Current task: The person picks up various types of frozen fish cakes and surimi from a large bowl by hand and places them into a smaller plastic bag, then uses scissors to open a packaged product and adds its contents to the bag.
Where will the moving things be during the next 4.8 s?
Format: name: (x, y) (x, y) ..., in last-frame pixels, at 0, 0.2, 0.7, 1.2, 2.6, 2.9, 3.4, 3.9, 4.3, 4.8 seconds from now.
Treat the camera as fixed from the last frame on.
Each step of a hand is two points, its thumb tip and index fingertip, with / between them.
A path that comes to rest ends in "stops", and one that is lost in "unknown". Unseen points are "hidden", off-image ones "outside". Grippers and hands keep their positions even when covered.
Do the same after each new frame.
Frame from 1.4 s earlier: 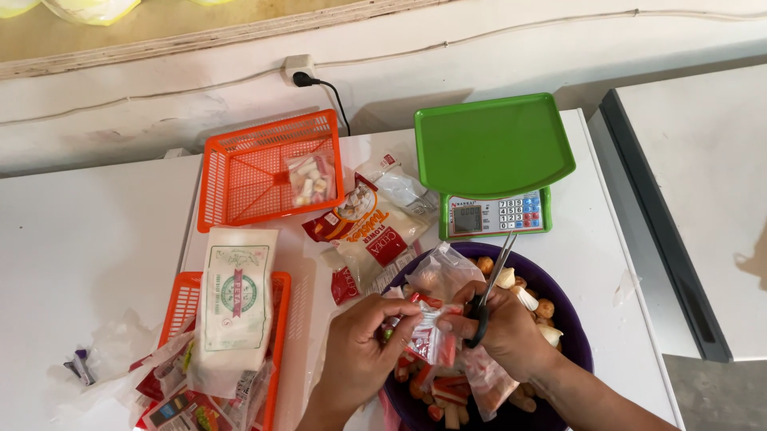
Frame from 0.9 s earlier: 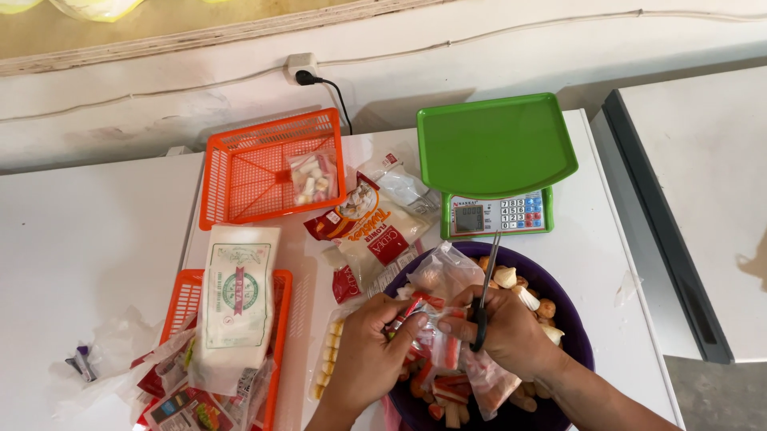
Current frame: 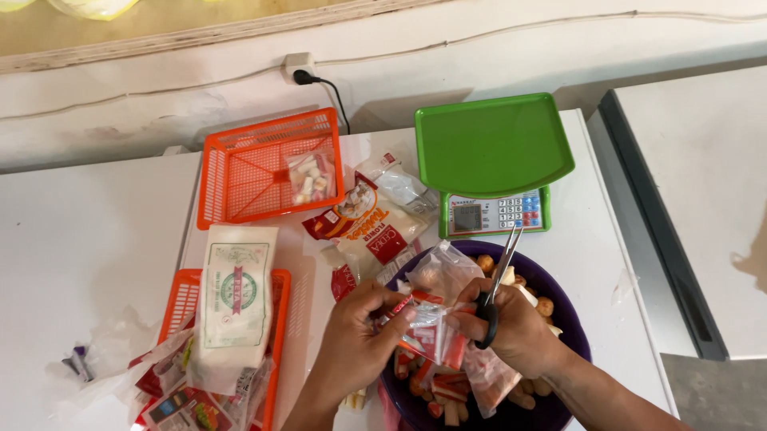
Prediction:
black-handled scissors: (495, 291) (493, 290) (489, 284) (468, 289) (433, 286) (464, 269) (456, 272) (437, 309) (450, 285) (395, 305)
red and clear crab stick package: (425, 329) (419, 329) (412, 319) (405, 320) (330, 245) (356, 273) (353, 268) (330, 221) (350, 217) (350, 217)
bunch of red and white crab sticks: (447, 344) (451, 337) (445, 329) (433, 324) (418, 334) stops
left hand: (411, 316)/(409, 309) (405, 311)/(405, 301) (396, 299)/(396, 296) (397, 287)/(388, 285) (278, 246)/(288, 249) (305, 241)/(315, 242) (309, 247)/(325, 256) (297, 235)/(300, 231) (345, 261)/(310, 246) (417, 315)/(422, 295)
right hand: (454, 322)/(459, 320) (465, 323)/(454, 308) (460, 319)/(453, 299) (449, 320)/(444, 299) (440, 318)/(447, 297) (415, 300)/(432, 253) (418, 313)/(429, 296) (464, 333)/(450, 304) (458, 312)/(459, 283) (438, 343)/(433, 273)

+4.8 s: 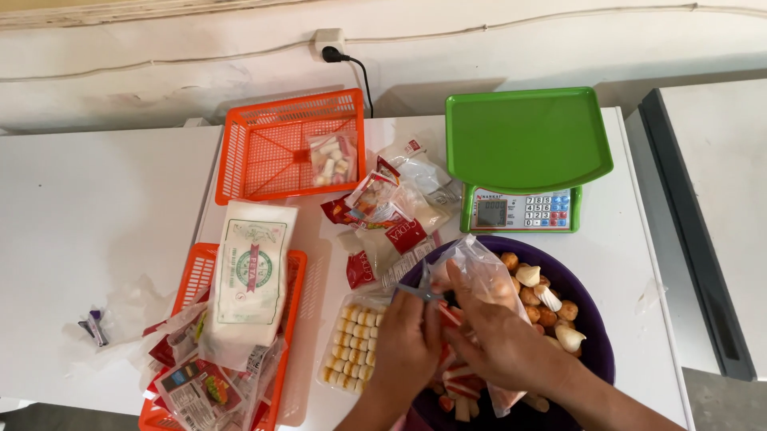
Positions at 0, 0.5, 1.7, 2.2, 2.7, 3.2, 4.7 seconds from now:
black-handled scissors: (427, 296) (325, 252) (337, 271) stops
clear plastic bag of fish cakes: (489, 299) (489, 299) (507, 337) (579, 395) hidden outside (707, 393)
left hand: (437, 306)/(443, 286) (333, 261)/(333, 274) (446, 275)/(454, 267) (470, 319)/(481, 310) (479, 308)/(479, 255) outside/(522, 370) (592, 291)/(562, 194)
right hand: (455, 335)/(454, 264) (489, 305)/(494, 267) (496, 285)/(488, 281) (545, 324)/(539, 321) (533, 304)/(533, 299) (611, 254)/(599, 252) (629, 301)/(571, 294)

